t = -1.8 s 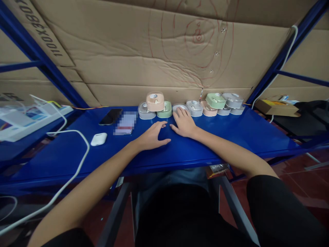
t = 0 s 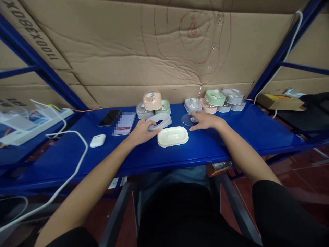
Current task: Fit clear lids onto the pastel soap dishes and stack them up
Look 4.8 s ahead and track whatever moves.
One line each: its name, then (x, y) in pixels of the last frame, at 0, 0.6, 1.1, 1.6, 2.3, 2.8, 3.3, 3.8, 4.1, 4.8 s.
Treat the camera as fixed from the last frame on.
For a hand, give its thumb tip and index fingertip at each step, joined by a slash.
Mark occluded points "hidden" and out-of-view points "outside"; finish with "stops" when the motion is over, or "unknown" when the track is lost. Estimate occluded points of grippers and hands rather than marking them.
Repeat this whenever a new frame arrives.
grey soap dish: (159, 122) (173, 134) (173, 136) (172, 137) (173, 137) (172, 137) (175, 131) (196, 98) (195, 98) (233, 74)
clear lid: (189, 120) (189, 120) (179, 120) (173, 133) (173, 134) (172, 133) (175, 126) (196, 94) (195, 95) (233, 70)
left hand: (161, 130)/(157, 127) (170, 146)/(173, 132) (170, 149)/(167, 117) (167, 147)/(168, 121) (170, 148)/(170, 123) (170, 148)/(170, 124) (168, 145)/(167, 123) (167, 137)/(164, 124) (166, 139)/(165, 127) (166, 140)/(164, 129)
right hand: (190, 131)/(189, 115) (189, 130)/(188, 116) (178, 132)/(173, 112) (177, 145)/(166, 129) (179, 148)/(169, 131) (178, 150)/(169, 132) (181, 141)/(173, 121) (191, 100)/(201, 92) (190, 101)/(199, 94) (226, 83)/(238, 70)

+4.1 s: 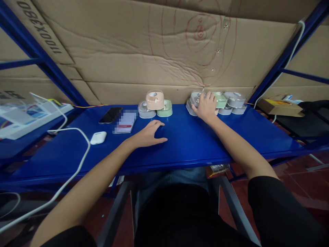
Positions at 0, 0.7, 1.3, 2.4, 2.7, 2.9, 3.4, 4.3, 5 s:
grey soap dish: (197, 99) (235, 77) (205, 90) (203, 101) stops
clear lid: (197, 96) (236, 74) (205, 86) (203, 97) stops
peach soap dish: (155, 101) (155, 101) (155, 101) (155, 101) (153, 101) (154, 102) (176, 130) (177, 135) (173, 127)
clear lid: (155, 96) (155, 96) (155, 96) (155, 96) (153, 96) (154, 97) (176, 124) (189, 113) (189, 114)
left hand: (167, 139)/(166, 127) (167, 140)/(165, 129) (166, 141)/(165, 130) (167, 140)/(166, 130) (167, 141)/(166, 130) (167, 140)/(166, 129) (168, 138)/(165, 113) (172, 143)/(177, 136) (167, 132)/(169, 127)
right hand: (192, 103)/(201, 96) (228, 86)/(241, 74) (201, 97)/(208, 84) (159, 111)/(161, 95) (159, 109)/(150, 96) (159, 107)/(153, 98) (183, 135)/(177, 120) (187, 119)/(189, 109) (186, 119)/(189, 111)

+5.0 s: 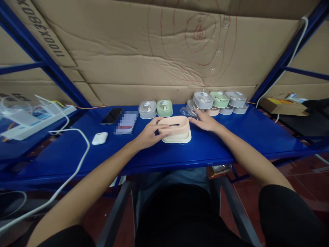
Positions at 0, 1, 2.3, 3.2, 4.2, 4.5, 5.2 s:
peach soap dish: (173, 128) (177, 133) (178, 136) (232, 85) (231, 90) stops
clear lid: (189, 114) (189, 120) (179, 132) (232, 82) (232, 86) stops
green soap dish: (164, 108) (164, 108) (164, 108) (164, 108) (170, 119) (170, 130) (173, 131)
clear lid: (164, 104) (164, 104) (164, 104) (164, 104) (171, 116) (172, 126) (189, 116)
left hand: (168, 132)/(170, 127) (173, 142)/(175, 132) (176, 146)/(173, 125) (172, 140)/(170, 123) (170, 133)/(167, 120) (172, 141)/(165, 115) (171, 137)/(172, 132)
right hand: (187, 119)/(190, 111) (189, 127)/(190, 116) (181, 149)/(175, 125) (226, 89)/(239, 82) (168, 123)/(172, 113) (174, 141)/(166, 121) (185, 123)/(188, 113)

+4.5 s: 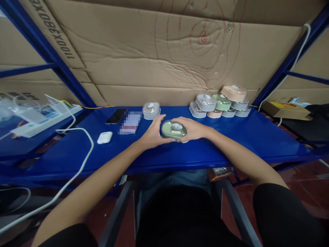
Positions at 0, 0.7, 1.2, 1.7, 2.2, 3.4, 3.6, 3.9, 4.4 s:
green soap dish: (174, 131) (176, 132) (163, 122) (177, 136) (177, 136) (183, 136) (210, 94) (213, 86) (210, 90)
clear lid: (175, 128) (191, 118) (190, 121) (191, 121) (179, 131) (184, 133) (210, 91) (214, 83) (210, 87)
left hand: (174, 142)/(168, 116) (173, 138)/(175, 134) (165, 128)/(161, 125) (175, 148)/(174, 136) (175, 150)/(170, 118) (174, 147)/(173, 119) (172, 139)/(170, 118) (172, 137)/(170, 121) (173, 138)/(171, 124)
right hand: (177, 142)/(169, 123) (187, 124)/(191, 115) (188, 134)/(191, 118) (189, 131)/(191, 117) (182, 144)/(172, 124) (187, 149)/(180, 128) (204, 110)/(210, 90) (207, 90)/(218, 80) (204, 91)/(211, 86)

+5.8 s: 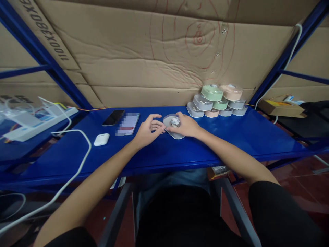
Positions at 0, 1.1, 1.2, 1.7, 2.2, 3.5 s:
grey soap dish: (174, 127) (170, 123) (161, 119) (169, 122) (176, 137) hidden
clear lid: (174, 123) (192, 116) (191, 120) (192, 121) (190, 116) hidden
left hand: (166, 130)/(162, 119) (168, 132)/(169, 127) (163, 126)/(161, 124) (166, 131)/(165, 127) (175, 149)/(172, 123) (173, 144)/(171, 127)
right hand: (165, 129)/(174, 118) (188, 125)/(191, 112) (189, 129)/(189, 115) (189, 131)/(189, 118) (187, 127)/(187, 112) unknown

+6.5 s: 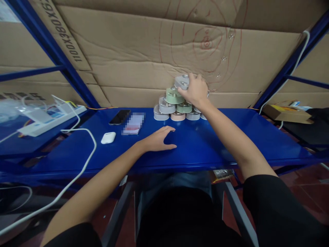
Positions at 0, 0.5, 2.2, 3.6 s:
grey soap dish: (183, 84) (179, 134) (163, 125) (175, 127)
clear lid: (183, 80) (179, 130) (203, 129) (198, 111)
left hand: (177, 146)/(177, 132) (176, 144)/(173, 120) (163, 132)/(158, 129) (172, 137)/(171, 129)
right hand: (176, 86)/(186, 77) (185, 145)/(177, 127) (210, 106)/(208, 111) (194, 117)/(197, 107)

